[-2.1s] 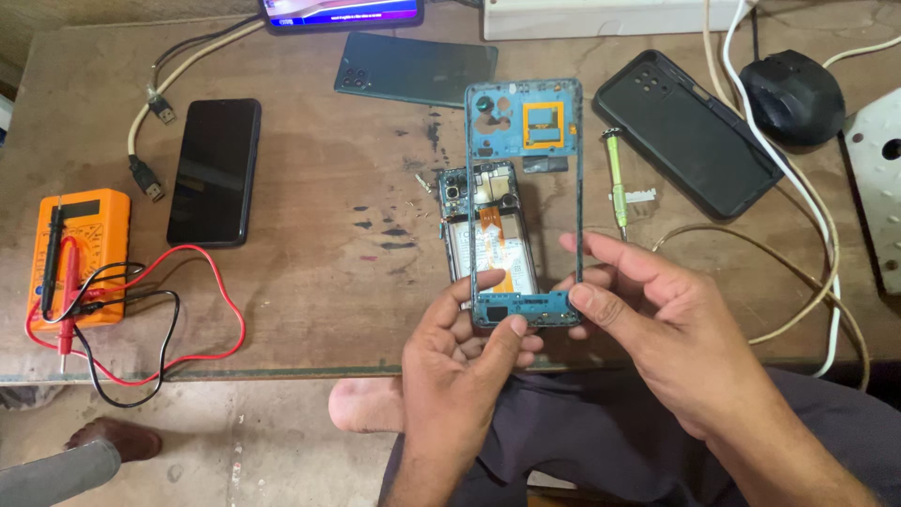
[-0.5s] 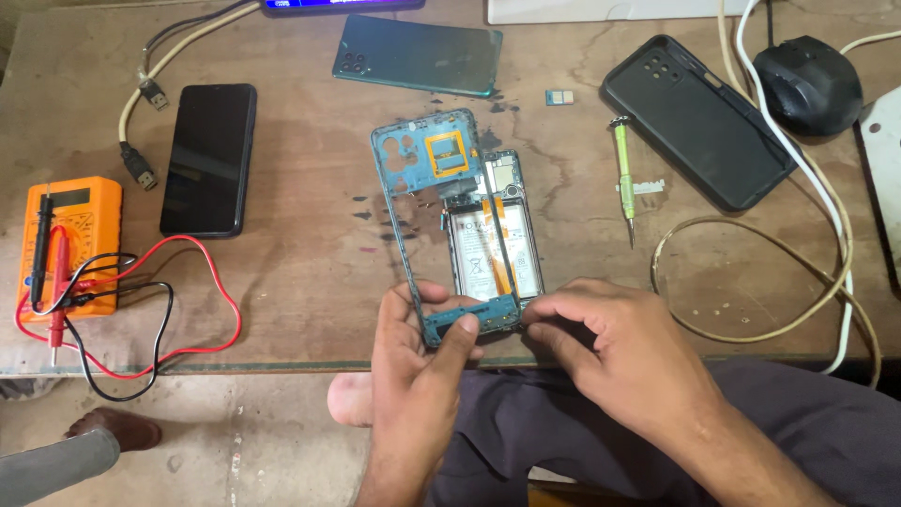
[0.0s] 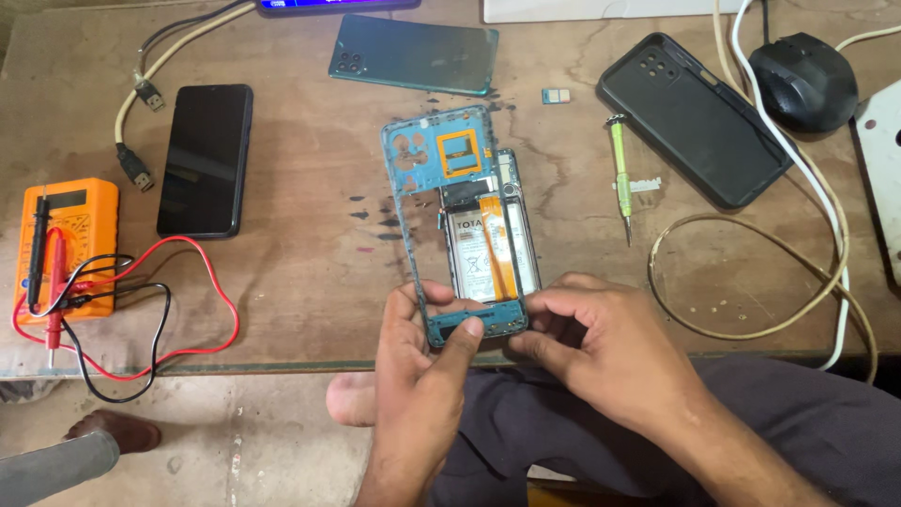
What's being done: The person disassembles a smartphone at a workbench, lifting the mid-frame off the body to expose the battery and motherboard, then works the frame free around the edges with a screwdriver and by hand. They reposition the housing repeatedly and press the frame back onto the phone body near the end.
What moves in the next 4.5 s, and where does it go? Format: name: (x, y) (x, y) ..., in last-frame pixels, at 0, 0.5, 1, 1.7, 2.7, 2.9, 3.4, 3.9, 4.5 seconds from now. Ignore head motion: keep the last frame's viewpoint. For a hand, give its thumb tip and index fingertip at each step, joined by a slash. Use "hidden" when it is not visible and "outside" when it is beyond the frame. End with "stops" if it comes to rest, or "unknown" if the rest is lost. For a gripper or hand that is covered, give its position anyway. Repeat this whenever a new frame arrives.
blue phone mid-frame: (455, 225) (503, 209) (472, 403) (520, 405) (465, 197) (469, 198) (454, 189) (442, 195) (458, 200)
green precision screwdriver: (621, 175) (621, 175) (621, 175) (621, 175) (621, 175) (621, 175) (621, 175) (608, 168) (691, 310)
left hand: (474, 324)/(451, 295) (494, 329)/(473, 276) (465, 311)/(449, 254) (445, 316)/(455, 301) (452, 294)/(452, 283) (461, 305)/(453, 296) (460, 303)/(446, 285) (481, 302)/(463, 284) (512, 299)/(498, 290)
right hand: (520, 344)/(523, 318) (556, 305)/(538, 288) (556, 336)/(530, 322) (561, 331)/(547, 311) (557, 305)/(544, 280) (551, 310)/(548, 268) (654, 185)/(669, 171) (602, 186)/(626, 175) (604, 311)/(643, 284)

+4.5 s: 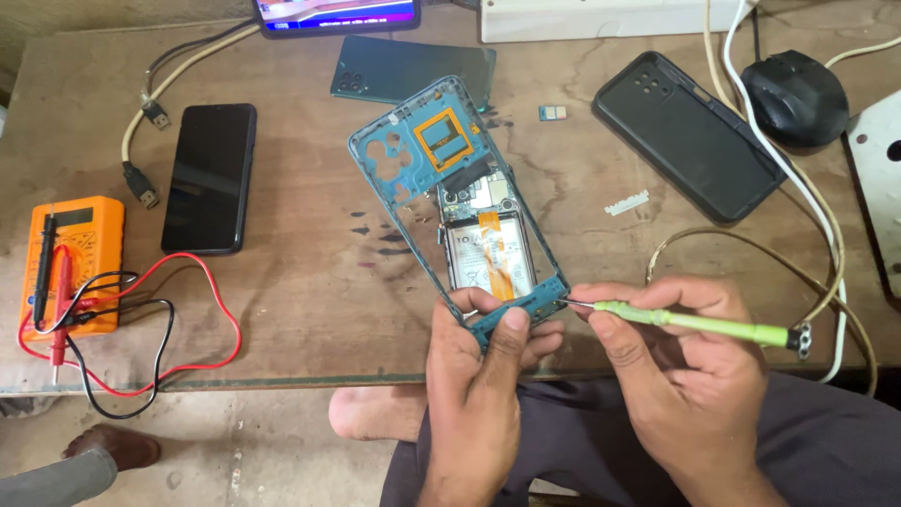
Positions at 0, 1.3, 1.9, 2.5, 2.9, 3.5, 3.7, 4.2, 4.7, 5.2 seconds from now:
blue phone mid-frame: (458, 214) (456, 235) (483, 320) (572, 413) (565, 409) (571, 449) (567, 457) (558, 462) stops
green precision screwdriver: (690, 323) (688, 354) (715, 283) (703, 339) (679, 356) (635, 354) (635, 353) (607, 316) (589, 301) (619, 326)
left hand: (512, 312)/(498, 303) (512, 315)/(499, 311) (510, 324)/(486, 317) (493, 404)/(507, 322) (536, 328)/(523, 295) (547, 392)/(535, 367) (548, 400)/(539, 375) (544, 395)/(535, 369) (541, 386)/(533, 361) (541, 387)/(532, 363)
right hand: (603, 324)/(641, 296) (592, 327)/(629, 313) (683, 271)/(663, 266) (614, 341)/(644, 315) (601, 334)/(631, 318) (574, 369)/(588, 358) (577, 378)/(590, 365) (557, 358)/(573, 353) (551, 351)/(562, 342) (569, 354)/(576, 349)

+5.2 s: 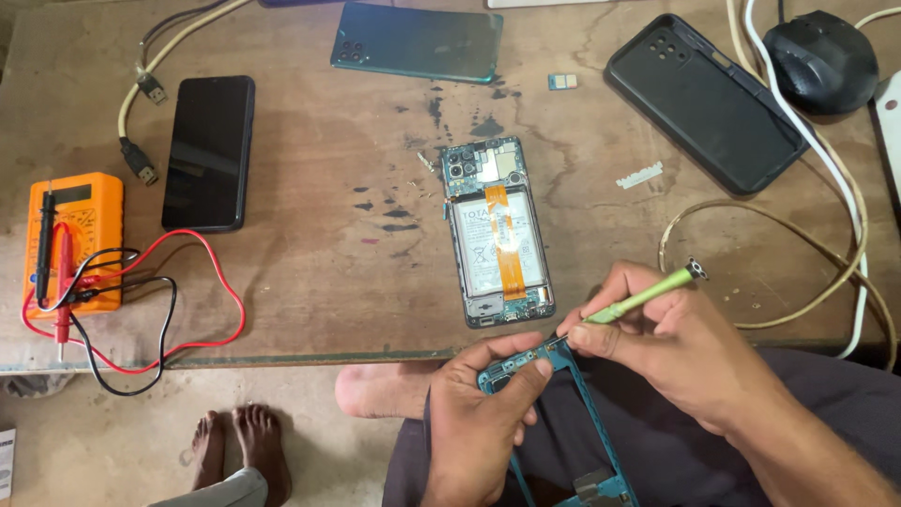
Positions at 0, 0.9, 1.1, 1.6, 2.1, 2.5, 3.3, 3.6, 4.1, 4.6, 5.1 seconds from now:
blue phone mid-frame: (559, 437) (558, 435) (556, 438) (558, 434) (565, 434) (565, 434) (564, 435) (584, 428) (649, 418) (655, 414) (643, 413)
green precision screwdriver: (628, 304) (640, 312) (634, 314) (638, 323) (654, 340) (682, 306) (658, 346) (687, 321) (688, 300) (707, 286) (699, 285)
left hand: (547, 365)/(539, 343) (549, 363)/(540, 340) (547, 368)/(536, 342) (545, 369)/(538, 347) (554, 367)/(524, 325) (553, 367)/(523, 330) (526, 382)/(515, 323) (551, 367)/(536, 317) (574, 337)/(543, 323) (585, 324)/(566, 316) (603, 350)/(578, 297)
right hand: (577, 333)/(583, 328) (583, 338)/(591, 332) (577, 343)/(592, 341) (583, 351)/(597, 344) (587, 360)/(590, 345) (625, 323)/(620, 317) (594, 363)/(596, 347) (618, 343)/(618, 323) (637, 326)/(626, 307) (670, 294)/(651, 298) (679, 292)/(651, 292)

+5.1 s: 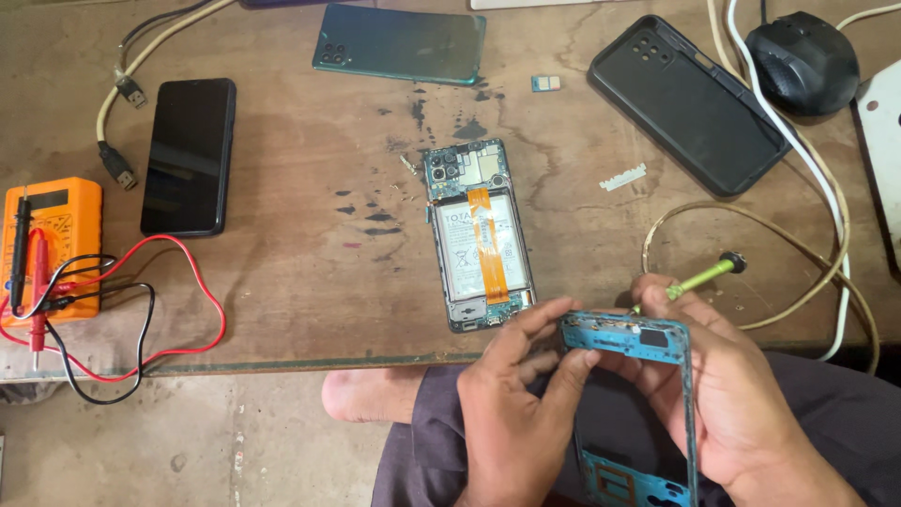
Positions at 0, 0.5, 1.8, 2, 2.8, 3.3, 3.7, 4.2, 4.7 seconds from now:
blue phone mid-frame: (631, 415) (614, 421) (590, 421) (583, 421) (591, 421) (590, 433) (588, 429) (586, 437) (590, 439)
green precision screwdriver: (687, 286) (696, 306) (678, 292) (681, 288) (686, 313) (673, 297) (677, 292) (666, 300) (670, 305)
left hand: (590, 352)/(566, 299) (587, 363)/(564, 312) (575, 349)/(552, 327) (569, 343)/(554, 334) (569, 349)/(551, 343) (588, 383)/(577, 350) (595, 373)/(581, 365) (587, 392)/(539, 329) (581, 386)/(524, 330)
right hand: (666, 293)/(640, 293) (629, 328)/(632, 304) (647, 309)/(633, 298) (646, 305)/(633, 293) (618, 341)/(621, 319) (625, 340)/(625, 322) (646, 316)/(632, 305) (633, 322)/(621, 318) (620, 347)/(613, 328)

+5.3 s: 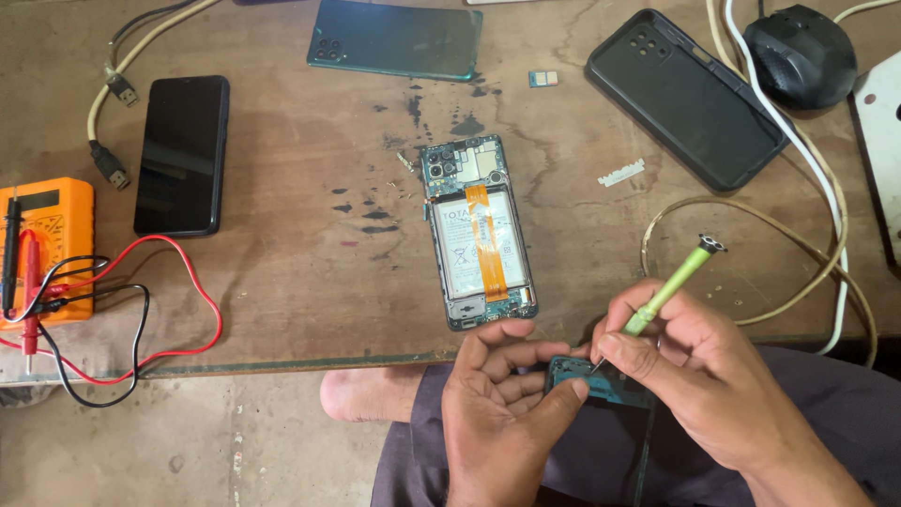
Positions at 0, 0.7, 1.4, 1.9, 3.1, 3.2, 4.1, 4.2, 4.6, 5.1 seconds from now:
blue phone mid-frame: (594, 439) (590, 435) (587, 423) (572, 415) (570, 411) (569, 411) (572, 409) (573, 404) (573, 409) (574, 416)
green precision screwdriver: (659, 299) (689, 284) (705, 295) (689, 306) (677, 298) (672, 298) (675, 285) (680, 285) (678, 290) (681, 293)
left hand: (579, 389)/(526, 328) (567, 375)/(540, 330) (570, 352)/(546, 308) (545, 340)/(540, 330) (548, 333)/(539, 317) (551, 330)/(536, 305) (519, 354)/(507, 340) (499, 368)/(480, 354) (557, 382)/(524, 325) (544, 367)/(527, 319)
right hand: (613, 342)/(606, 336) (649, 310)/(636, 301) (609, 358)/(668, 341) (597, 359)/(662, 348) (591, 349)/(648, 346) (586, 346)/(644, 343) (597, 332)/(646, 330) (602, 331)/(652, 332) (602, 341)/(652, 336) (640, 350)/(651, 347)

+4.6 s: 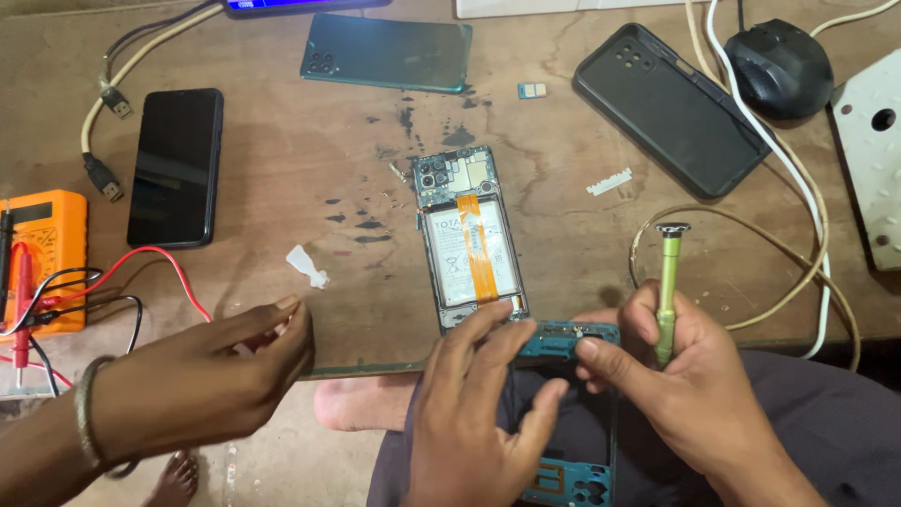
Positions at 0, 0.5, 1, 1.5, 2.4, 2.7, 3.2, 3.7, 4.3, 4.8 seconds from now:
blue phone mid-frame: (566, 415) (566, 423) (550, 445) (560, 453) (561, 440) (565, 442) (572, 446) (565, 441) (555, 444) (501, 429)
green precision screwdriver: (667, 296) (670, 299) (682, 370) (676, 367) (667, 492) (700, 480) (715, 408) (635, 495) (803, 402) (620, 265)
small black speaker module: hidden hidden (533, 397) (553, 393) (526, 422) (534, 420) (540, 418) (515, 424) (520, 409) hidden
left hand: (550, 388)/(517, 333) (537, 374)/(519, 327) (555, 403)/(531, 344) (563, 409)/(541, 358) (544, 390)/(550, 359) (575, 421)/(555, 365) (592, 420)/(557, 364) (569, 399)/(541, 359) (570, 408)/(547, 364) (470, 392)/(450, 348)
right hand: (594, 347)/(643, 342) (631, 356)/(642, 353) (575, 412)/(651, 405) (569, 414)/(652, 403) (543, 436)/(635, 452) (544, 431)/(642, 445) (571, 424)/(657, 426) (565, 444)/(639, 456) (671, 338)/(691, 331) (614, 306)/(602, 258)

